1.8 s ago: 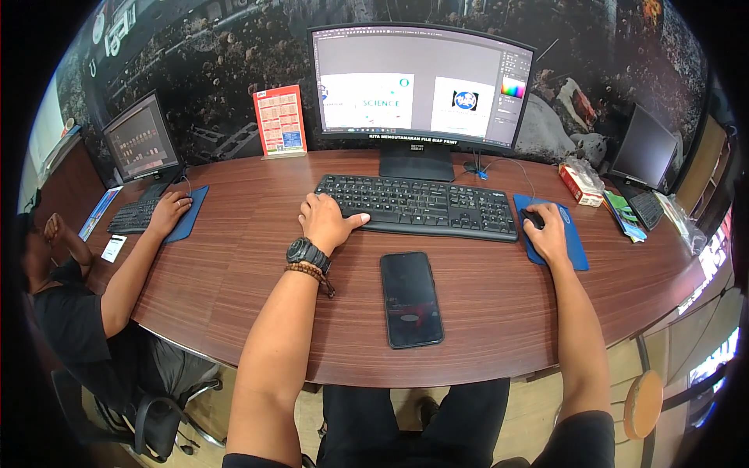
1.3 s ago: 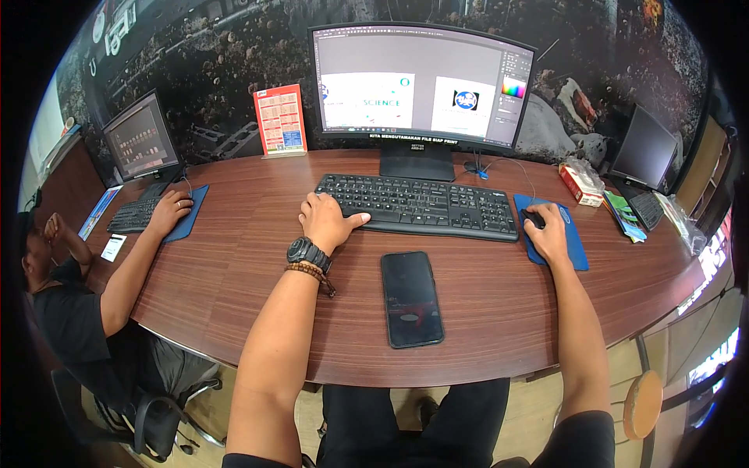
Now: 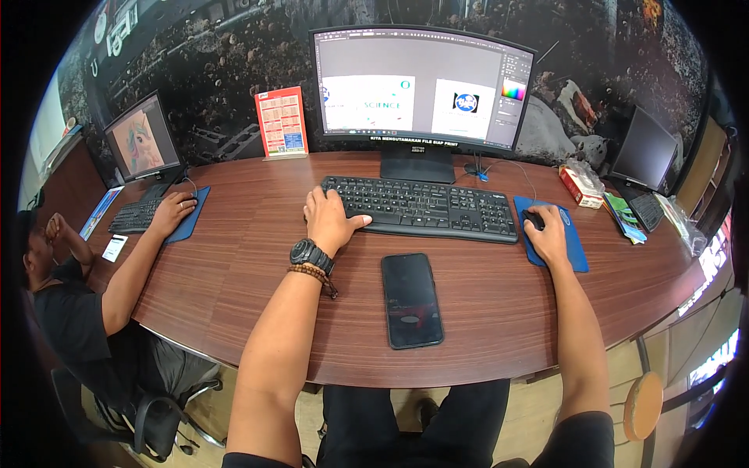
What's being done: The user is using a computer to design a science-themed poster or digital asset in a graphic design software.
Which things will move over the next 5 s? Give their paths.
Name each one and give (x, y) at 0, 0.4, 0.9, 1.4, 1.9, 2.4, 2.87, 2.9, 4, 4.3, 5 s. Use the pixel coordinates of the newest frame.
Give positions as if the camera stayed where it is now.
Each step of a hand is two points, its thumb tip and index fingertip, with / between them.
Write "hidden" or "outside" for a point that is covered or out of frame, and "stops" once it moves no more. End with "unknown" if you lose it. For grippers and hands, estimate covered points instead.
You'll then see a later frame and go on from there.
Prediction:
black wired computer mouse: (536, 222) (537, 222) (534, 221) (534, 221) (517, 221) (532, 222) (534, 223) (534, 223) (535, 223) (535, 223) hidden
left hand: (365, 219)/(331, 199) (365, 221)/(348, 208) (366, 223)/(346, 206) (372, 218)/(350, 210) (356, 220)/(330, 194) (368, 218)/(339, 189) stops
right hand: (529, 222)/(532, 211) (529, 222)/(532, 211) (526, 223)/(530, 210) (526, 222)/(530, 210) (510, 223)/(515, 209) (528, 224)/(528, 210) stops

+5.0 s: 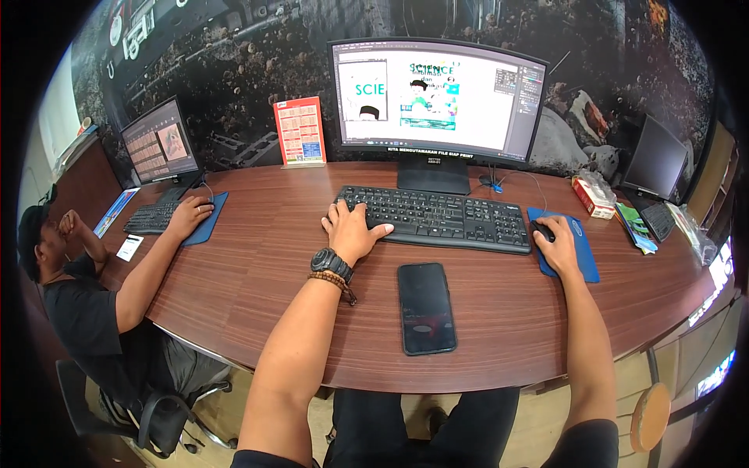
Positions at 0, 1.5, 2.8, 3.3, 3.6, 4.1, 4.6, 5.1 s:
left hand: (390, 229)/(361, 207) (390, 228)/(376, 215) (389, 228)/(368, 207) (389, 227)/(374, 212) (389, 223)/(376, 217) (379, 222)/(366, 205) (380, 222)/(368, 209) (389, 219)/(376, 209)

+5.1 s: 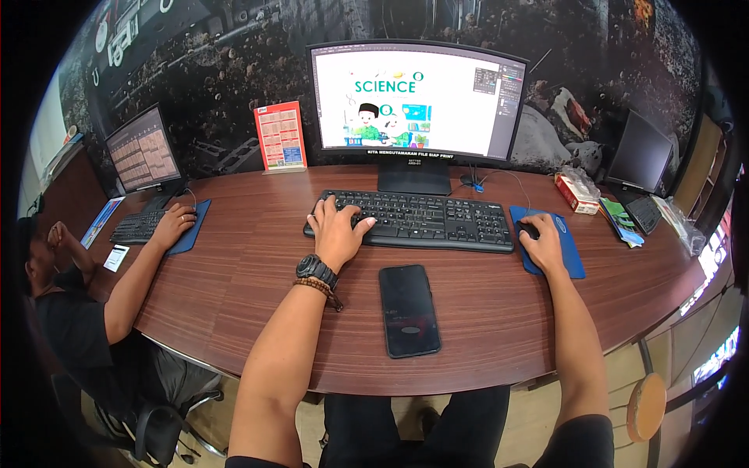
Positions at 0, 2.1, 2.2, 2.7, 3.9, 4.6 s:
left hand: (370, 222)/(357, 213) (369, 225)/(348, 210) (369, 226)/(348, 209) (369, 226)/(348, 210) (366, 232)/(328, 222) (368, 235)/(331, 225)

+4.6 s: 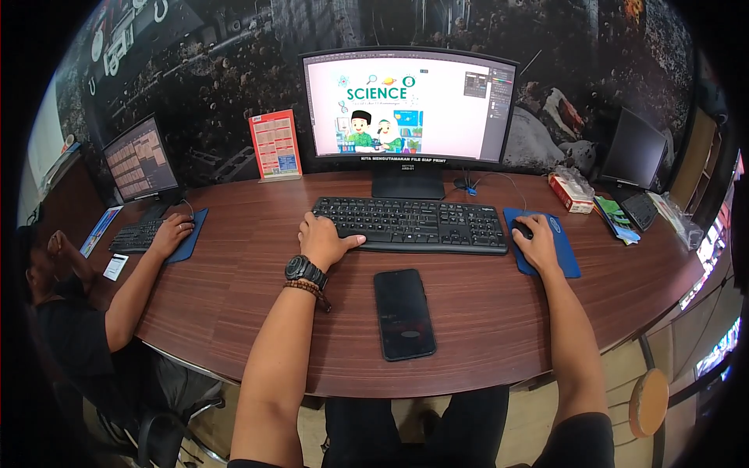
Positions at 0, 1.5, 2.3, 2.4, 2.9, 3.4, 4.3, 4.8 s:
right hand: (516, 232)/(520, 220) (516, 231)/(519, 218) (517, 233)/(521, 219) (515, 233)/(519, 219) (468, 248)/(461, 241) (467, 250)/(460, 242) (497, 228)/(498, 215) (515, 231)/(521, 216)

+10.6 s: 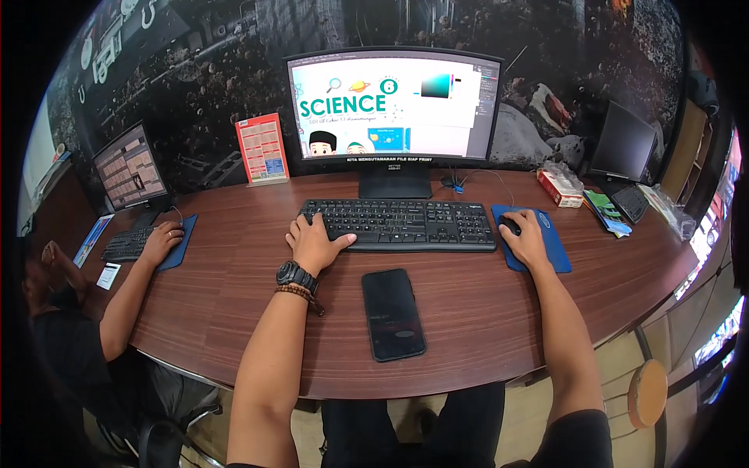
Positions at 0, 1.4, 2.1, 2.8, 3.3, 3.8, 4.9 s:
right hand: (502, 228)/(507, 215) (508, 229)/(509, 216) (508, 229)/(508, 216) (508, 229)/(508, 216) (494, 233)/(506, 208) (474, 228)/(472, 218) (451, 237)/(449, 228)

